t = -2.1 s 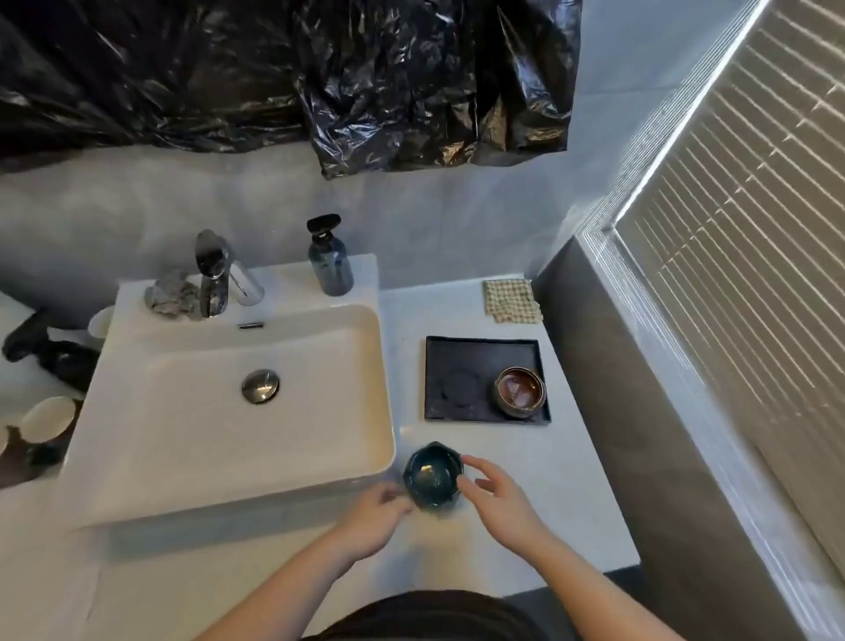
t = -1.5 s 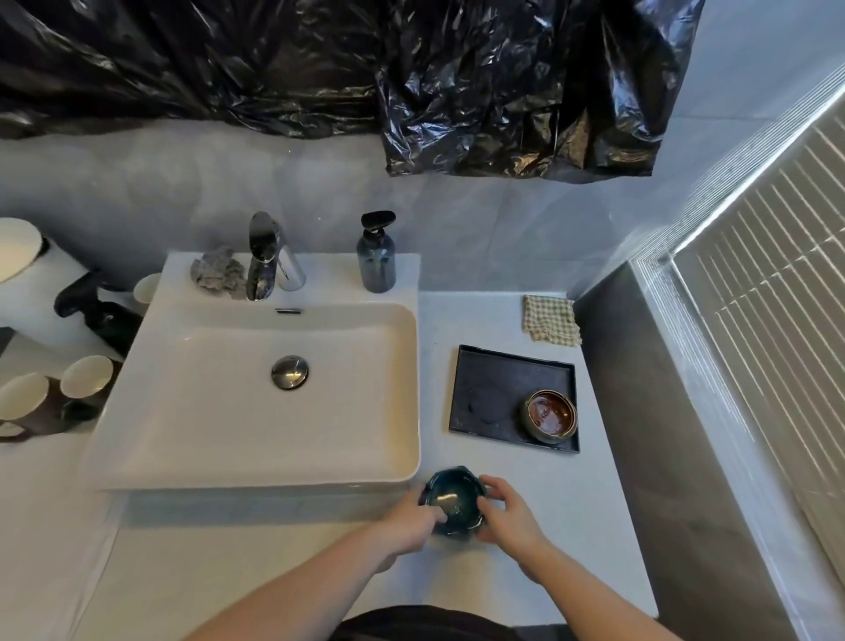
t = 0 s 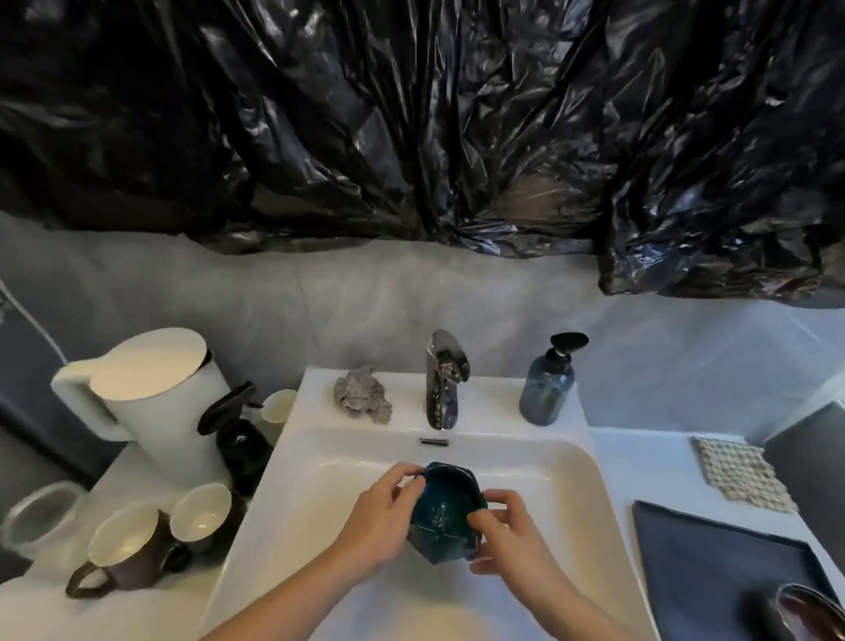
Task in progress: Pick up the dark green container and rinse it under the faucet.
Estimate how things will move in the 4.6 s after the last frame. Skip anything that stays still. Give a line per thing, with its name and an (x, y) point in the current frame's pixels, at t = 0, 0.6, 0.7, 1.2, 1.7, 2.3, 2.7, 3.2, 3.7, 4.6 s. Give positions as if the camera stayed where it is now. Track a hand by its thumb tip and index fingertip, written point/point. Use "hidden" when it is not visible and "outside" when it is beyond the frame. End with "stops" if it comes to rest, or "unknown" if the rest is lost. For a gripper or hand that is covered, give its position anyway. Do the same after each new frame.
dark green faceted container: (445, 510) (451, 520) (451, 522) (462, 516) (438, 487) (442, 478) (442, 479) (443, 480) (449, 499) (447, 507)
left hand: (418, 473)/(431, 478) (424, 484)/(432, 493) (428, 495)/(431, 492) (439, 485)/(441, 487) (407, 450)/(414, 459) (403, 443)/(413, 456) (406, 445)/(416, 458) (403, 450)/(416, 464) (415, 464)/(423, 482) (406, 481)/(408, 506)
right hand: (475, 514)/(479, 499) (477, 515)/(475, 512) (481, 515)/(479, 510) (489, 522)/(490, 509) (456, 412)/(463, 384) (457, 362)/(456, 350) (457, 353)/(456, 343) (478, 456)/(482, 440) (483, 485)/(470, 487) (479, 487)/(473, 507)

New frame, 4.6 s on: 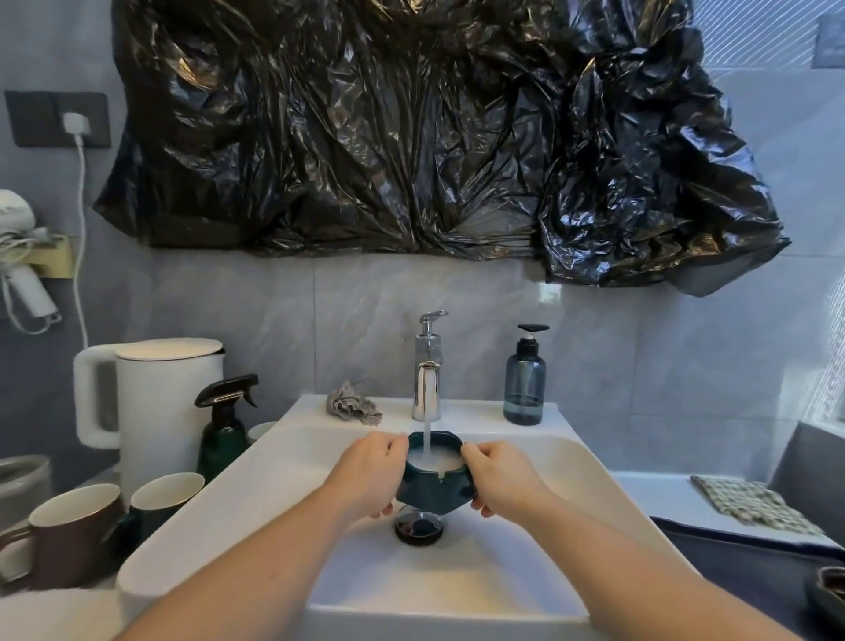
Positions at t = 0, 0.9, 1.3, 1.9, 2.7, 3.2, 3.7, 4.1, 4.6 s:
right hand: (468, 443)/(464, 478) (469, 442)/(459, 472) (464, 442)/(456, 464) (461, 442)/(445, 453) (458, 439)/(448, 424) (464, 437)/(452, 431) (466, 439)/(457, 472) (467, 440)/(464, 479) (473, 443)/(466, 478)

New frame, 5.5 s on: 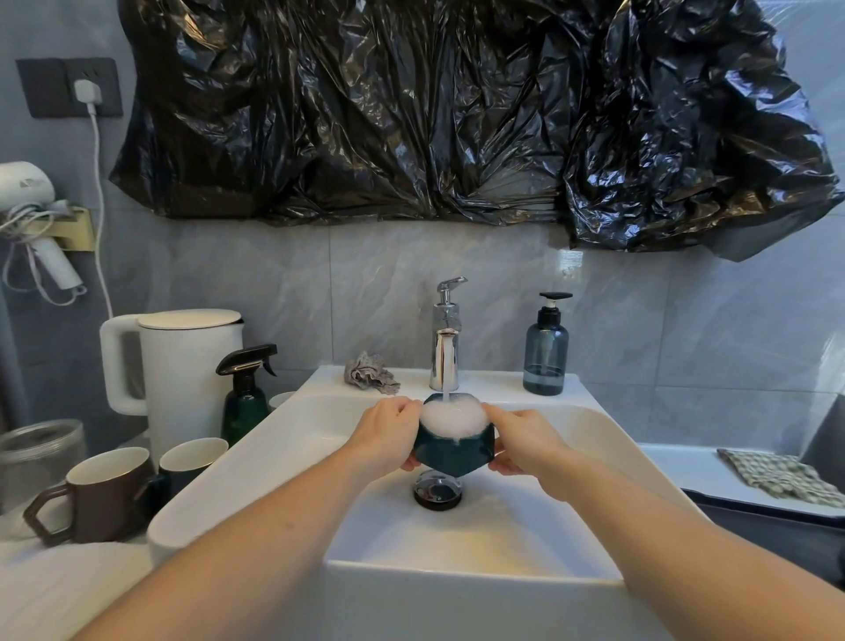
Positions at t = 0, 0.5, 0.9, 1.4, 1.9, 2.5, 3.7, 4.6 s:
left hand: (411, 401)/(422, 423) (415, 396)/(428, 414) (416, 390)/(431, 391) (417, 389)/(426, 387) (425, 398)/(433, 412) (408, 402)/(412, 425) (402, 396)/(412, 427) (408, 392)/(418, 418)
right hand: (484, 399)/(483, 422) (485, 398)/(475, 417) (482, 396)/(479, 388) (475, 411)/(477, 403) (478, 401)/(478, 399) (468, 400)/(463, 391) (471, 403)/(466, 404) (474, 396)/(469, 390)

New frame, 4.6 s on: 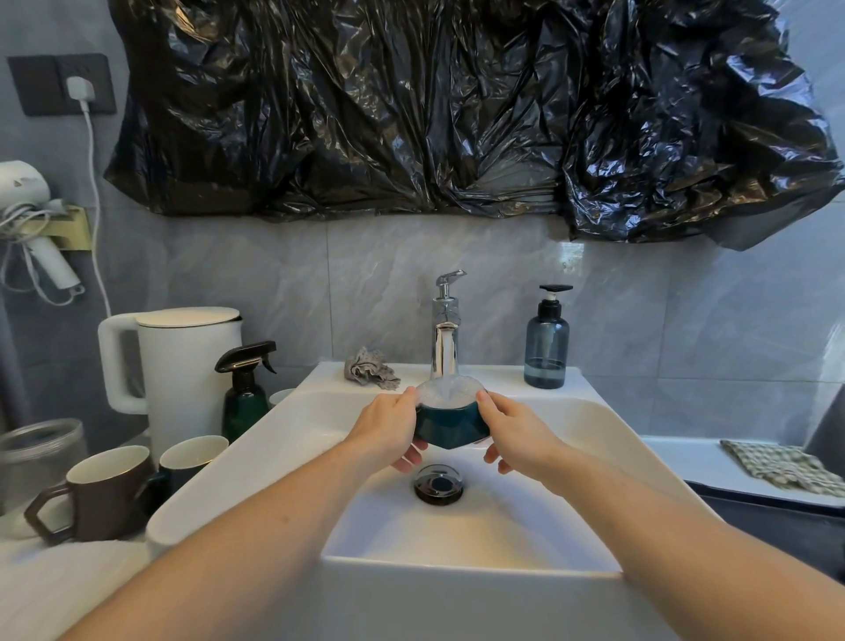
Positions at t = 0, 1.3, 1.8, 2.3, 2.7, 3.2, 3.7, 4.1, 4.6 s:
dark green faceted container: (452, 414) (451, 404) (449, 402) (450, 406) (449, 417) (447, 430) (440, 393) (454, 404) (453, 408)
left hand: (408, 386)/(419, 413) (405, 384)/(430, 394) (406, 384)/(429, 373) (409, 386)/(431, 374) (409, 387)/(419, 414) (469, 387)/(453, 374) (454, 431)/(436, 369) (468, 430)/(442, 378) (458, 418)/(434, 393)
right hand: (475, 390)/(469, 384) (482, 396)/(479, 369) (484, 399)/(473, 365) (476, 405)/(470, 377) (477, 396)/(472, 391) (473, 395)/(462, 412) (469, 369)/(463, 395) (485, 379)/(476, 408) (484, 378)/(472, 407)

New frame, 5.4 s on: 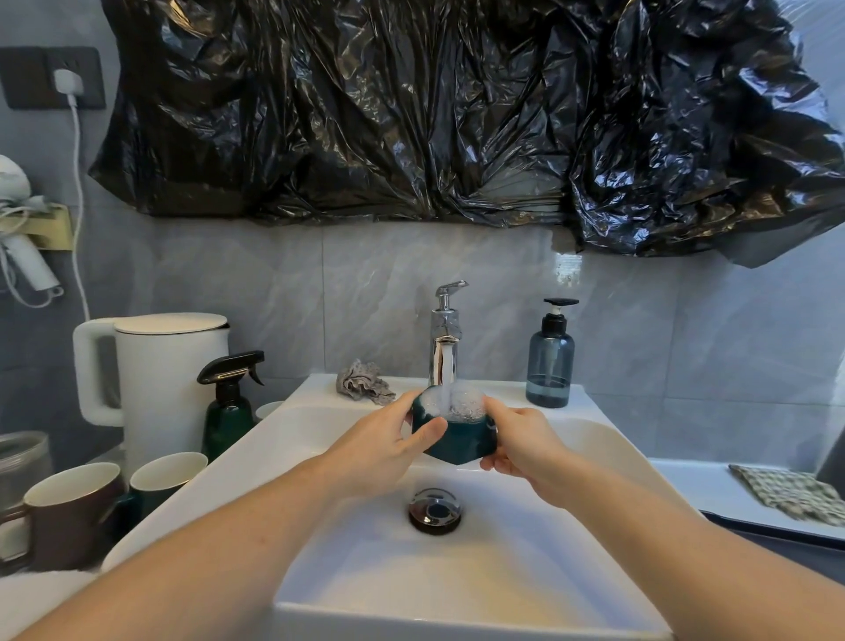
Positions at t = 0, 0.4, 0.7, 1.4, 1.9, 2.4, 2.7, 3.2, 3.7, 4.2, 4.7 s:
dark green faceted container: (456, 427) (451, 435) (454, 433) (443, 438) (443, 449) (441, 449) (443, 444) (444, 437) (443, 431) (445, 431) (446, 449)
left hand: (445, 415)/(439, 395) (417, 400)/(434, 409) (413, 402)/(432, 414) (408, 404)/(414, 430) (407, 406)/(421, 431) (410, 406)/(410, 439) (409, 406)/(408, 438) (410, 411)/(422, 423) (416, 406)/(426, 406) (419, 402)/(430, 391) (421, 419)/(433, 410)
right hand: (484, 391)/(472, 423) (480, 395)/(473, 425) (483, 392)/(474, 422) (472, 409)/(464, 429) (474, 421)/(465, 441) (470, 418)/(459, 434) (470, 420)/(459, 433) (467, 414)/(460, 416) (468, 415)/(463, 401) (468, 418)/(466, 399) (467, 433)/(466, 423)

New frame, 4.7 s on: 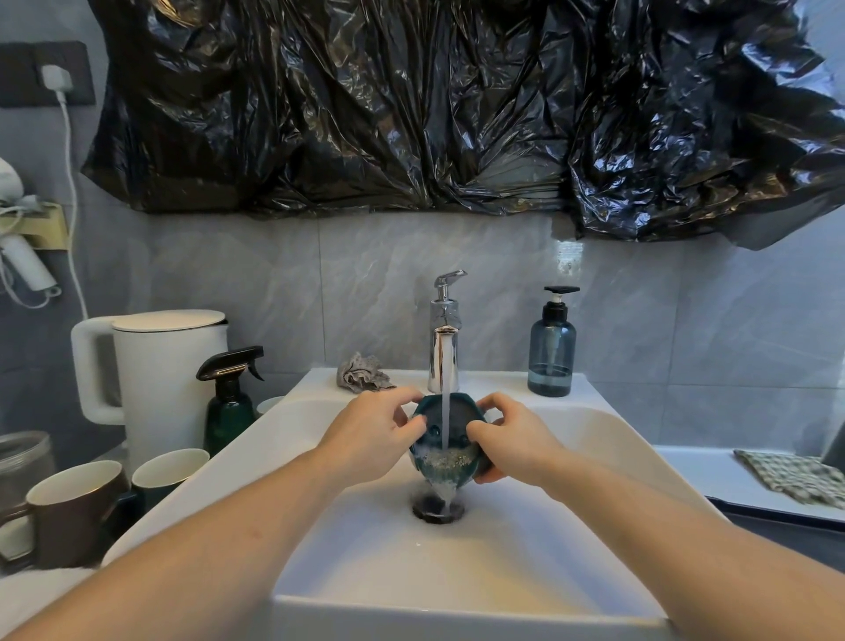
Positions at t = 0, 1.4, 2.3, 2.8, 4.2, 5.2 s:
left hand: (422, 410)/(434, 401) (417, 409)/(408, 441) (411, 405)/(400, 443) (410, 406)/(398, 437) (413, 403)/(434, 408) (423, 422)/(436, 413)
right hand: (468, 423)/(467, 413) (469, 416)/(470, 444) (471, 408)/(473, 441) (470, 405)/(469, 433) (466, 414)/(468, 408) (444, 435)/(462, 407)

